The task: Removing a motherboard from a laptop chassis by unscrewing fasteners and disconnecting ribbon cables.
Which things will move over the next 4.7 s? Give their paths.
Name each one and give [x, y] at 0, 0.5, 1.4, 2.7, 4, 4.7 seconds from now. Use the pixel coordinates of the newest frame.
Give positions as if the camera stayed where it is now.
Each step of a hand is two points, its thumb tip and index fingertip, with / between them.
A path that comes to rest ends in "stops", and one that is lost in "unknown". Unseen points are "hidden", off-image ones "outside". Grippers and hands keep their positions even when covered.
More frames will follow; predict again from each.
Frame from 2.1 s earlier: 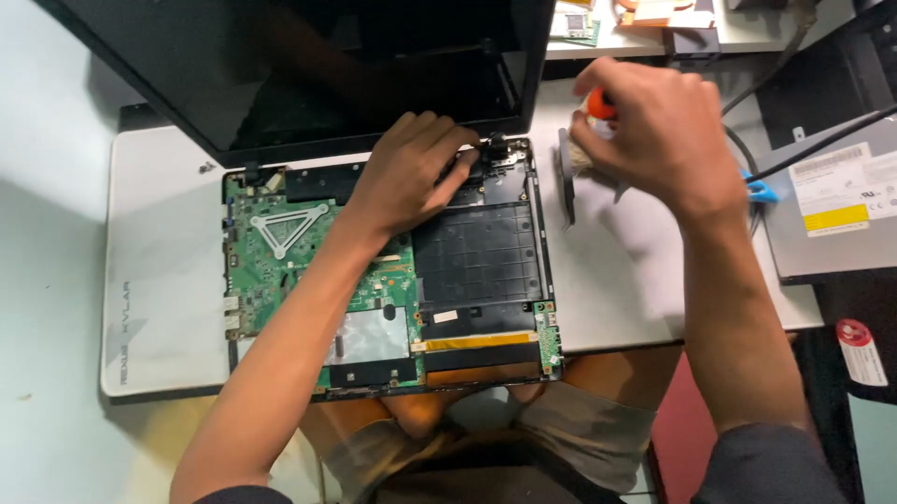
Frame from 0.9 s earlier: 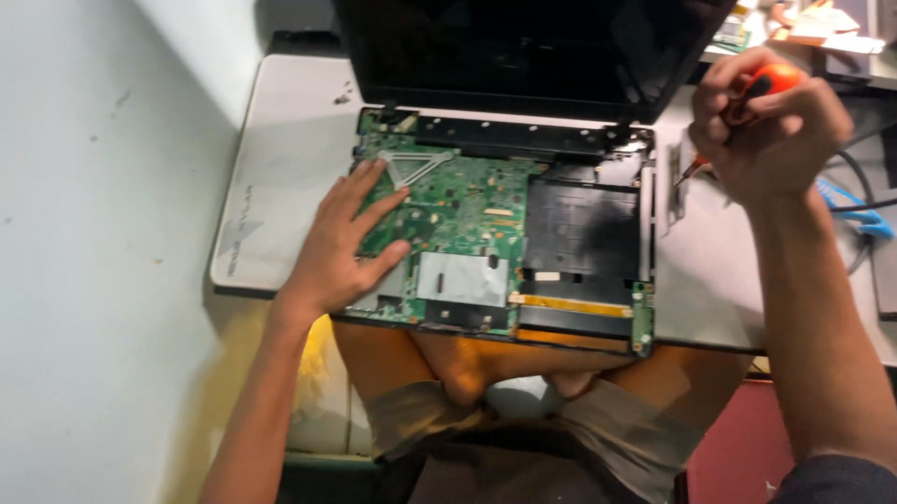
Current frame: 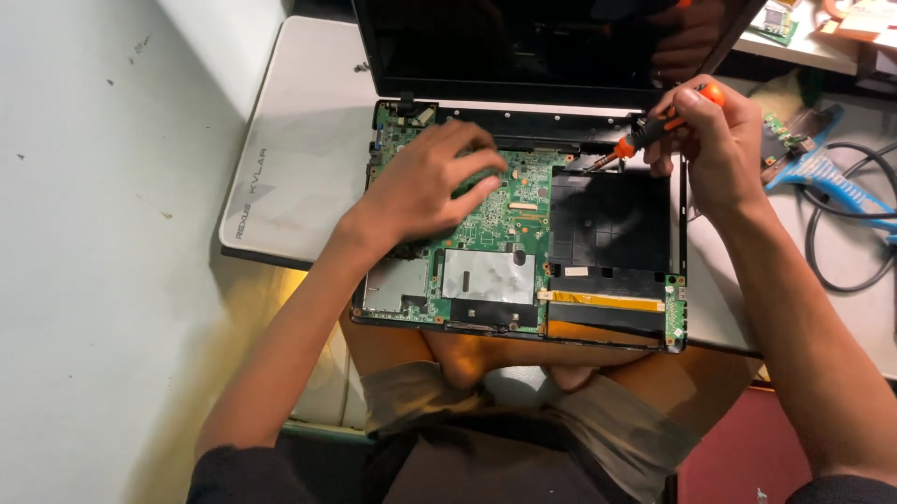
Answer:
orange and black screwdriver: [656, 127] [646, 135] [628, 153] [630, 146] [615, 215] [611, 225]
opened laptop with exposed motherboard: [524, 210] [524, 210] [525, 200] [524, 203] [507, 204] [520, 190]
left hand: [492, 182]/[497, 170] [507, 106]/[518, 97] [467, 62]/[483, 9] [393, 177]/[381, 130] [385, 176]/[383, 129] [378, 173]/[376, 128]
right hand: [685, 96]/[666, 113] [678, 109]/[660, 115] [656, 124]/[641, 132] [656, 126]/[647, 126] [625, 223]/[620, 197] [732, 172]/[749, 168]

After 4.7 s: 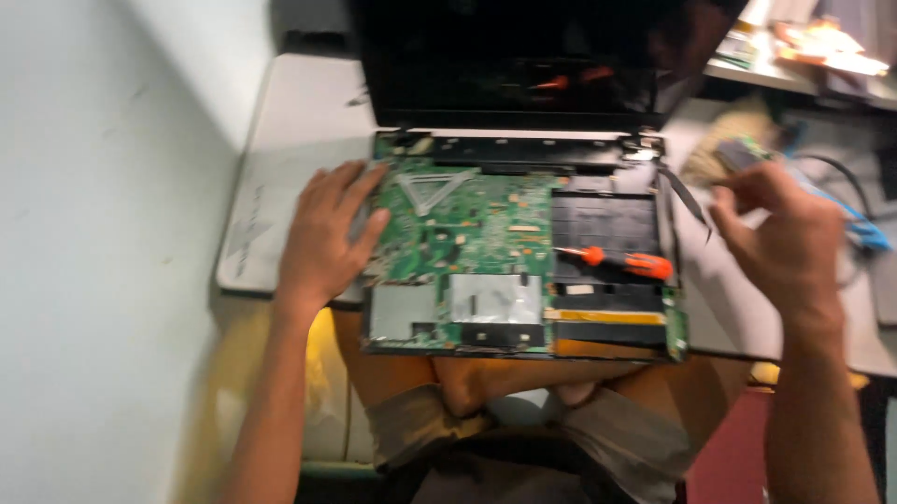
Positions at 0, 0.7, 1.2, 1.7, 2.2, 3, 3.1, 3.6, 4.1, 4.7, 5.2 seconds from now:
dark metal tweezers: [684, 199] hidden hidden [751, 265] [495, 142] hidden hidden hidden hidden hidden hidden
opened laptop with exposed motherboard: [524, 227] [524, 227] [524, 227] [524, 227] [524, 227] [509, 208] [509, 209] [518, 212] stops
left hand: [383, 212]/[378, 168] [375, 211]/[369, 167] [376, 213]/[371, 168] [377, 213]/[372, 168] [380, 204]/[374, 158] [369, 12]/[396, 45] [369, 11]/[399, 43] [375, 6]/[396, 8] [330, 33]/[332, 27] [396, 191]/[385, 145] [389, 191]/[395, 141]
right hand: [722, 195]/[736, 191] [708, 249]/[704, 235] [694, 240]/[682, 213] [783, 235]/[775, 216] [506, 162]/[515, 146] [426, 142]/[414, 119] [425, 140]/[411, 120] [423, 137]/[416, 117] [440, 128]/[433, 106] [434, 140]/[424, 130] [431, 137]/[423, 134]

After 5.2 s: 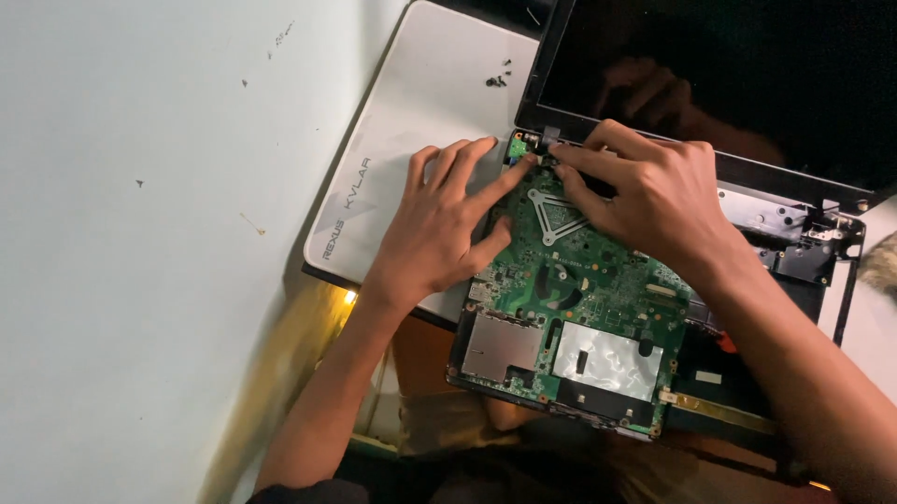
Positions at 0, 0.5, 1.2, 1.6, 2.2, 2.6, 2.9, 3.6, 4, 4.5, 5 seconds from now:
right hand: [573, 161]/[563, 154] [574, 164]/[565, 163] [565, 164]/[566, 161] [573, 157]/[572, 158] [604, 154]/[593, 138] [592, 166]/[580, 155] [591, 164]/[579, 152] [589, 162]/[579, 159] [579, 168]/[582, 169] [576, 163]/[586, 186] [580, 171]/[575, 174]

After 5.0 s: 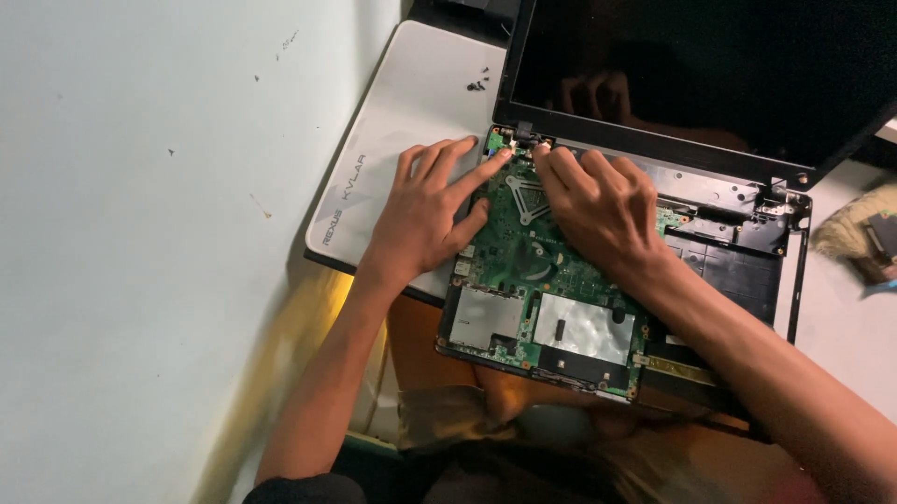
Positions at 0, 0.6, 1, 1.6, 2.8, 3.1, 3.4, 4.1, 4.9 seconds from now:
dark metal tweezers: hidden hidden [560, 141] hidden hidden hidden hidden [581, 113] [568, 139]
black cable with white plug: [512, 144] [512, 144] [512, 144] [512, 144] [512, 144] [512, 144] [512, 144] [512, 144] [536, 121]
left hand: [487, 198]/[508, 151] [492, 196]/[511, 150] [520, 190]/[543, 140] [522, 185]/[541, 138] [516, 180]/[538, 134] [515, 179]/[532, 131] [518, 179]/[529, 121] [520, 186]/[531, 147] [511, 157]/[534, 129]
right hand: [556, 159]/[552, 163] [584, 143]/[586, 123] [574, 154]/[569, 141] [577, 149]/[565, 140] [573, 143]/[569, 139] [567, 143]/[562, 134] [567, 140]/[565, 126] [591, 120]/[582, 106] [573, 147]/[569, 133]

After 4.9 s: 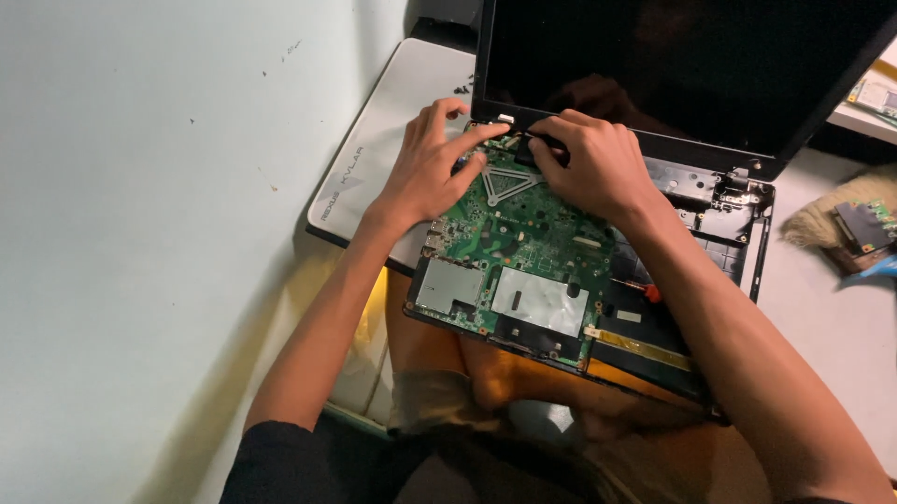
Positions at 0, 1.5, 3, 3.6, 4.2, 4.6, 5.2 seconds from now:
orange and black screwdriver: [650, 293] [650, 293] [650, 293] [650, 293] [650, 293] [650, 293] [876, 381]
dark metal tweezers: [535, 136] [539, 111] hidden [837, 305] [787, 285] [814, 294] [865, 311]
black cable with white plug: [505, 119] [512, 123] [516, 137] [522, 125] stops
left hand: [483, 150]/[504, 126] [492, 122]/[488, 124] [502, 141]/[500, 120] [544, 272]/[551, 225] [545, 269]/[553, 225] [545, 272]/[553, 227] [597, 373]/[675, 340]
right hand: [539, 142]/[537, 131] [555, 126]/[548, 111] [715, 305]/[721, 287] [843, 307]/[867, 280] [766, 288]/[785, 257] [754, 299]/[749, 245] [836, 384]/[836, 369]

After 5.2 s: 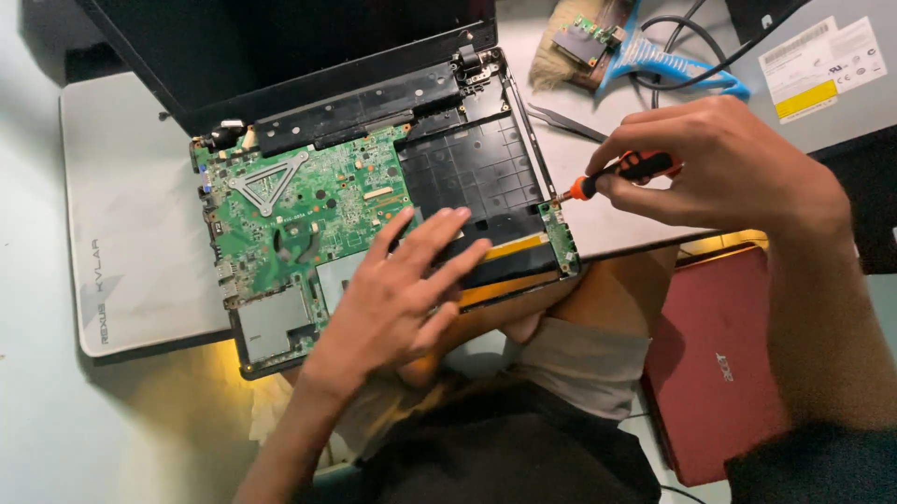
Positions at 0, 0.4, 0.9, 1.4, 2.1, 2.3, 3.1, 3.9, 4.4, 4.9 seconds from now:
orange and black screwdriver: [617, 172] [619, 177] [609, 182] [594, 180] [570, 177] [579, 173] [567, 174] [572, 169] [570, 173] [570, 161]
left hand: [454, 309]/[487, 237] [518, 269]/[507, 238] [540, 224]/[534, 193] [535, 231]/[530, 199] [540, 241]/[536, 213] [538, 241]/[533, 213] [536, 237]/[538, 209] [534, 236]/[533, 208] stops
right hand: [615, 186]/[608, 174] [620, 185]/[613, 169] [602, 192]/[608, 176] [572, 187]/[598, 179] [550, 177]/[550, 154] [554, 190]/[575, 161] [557, 197]/[543, 157] [569, 166]/[583, 158] [549, 196]/[572, 151] [573, 184]/[568, 137]

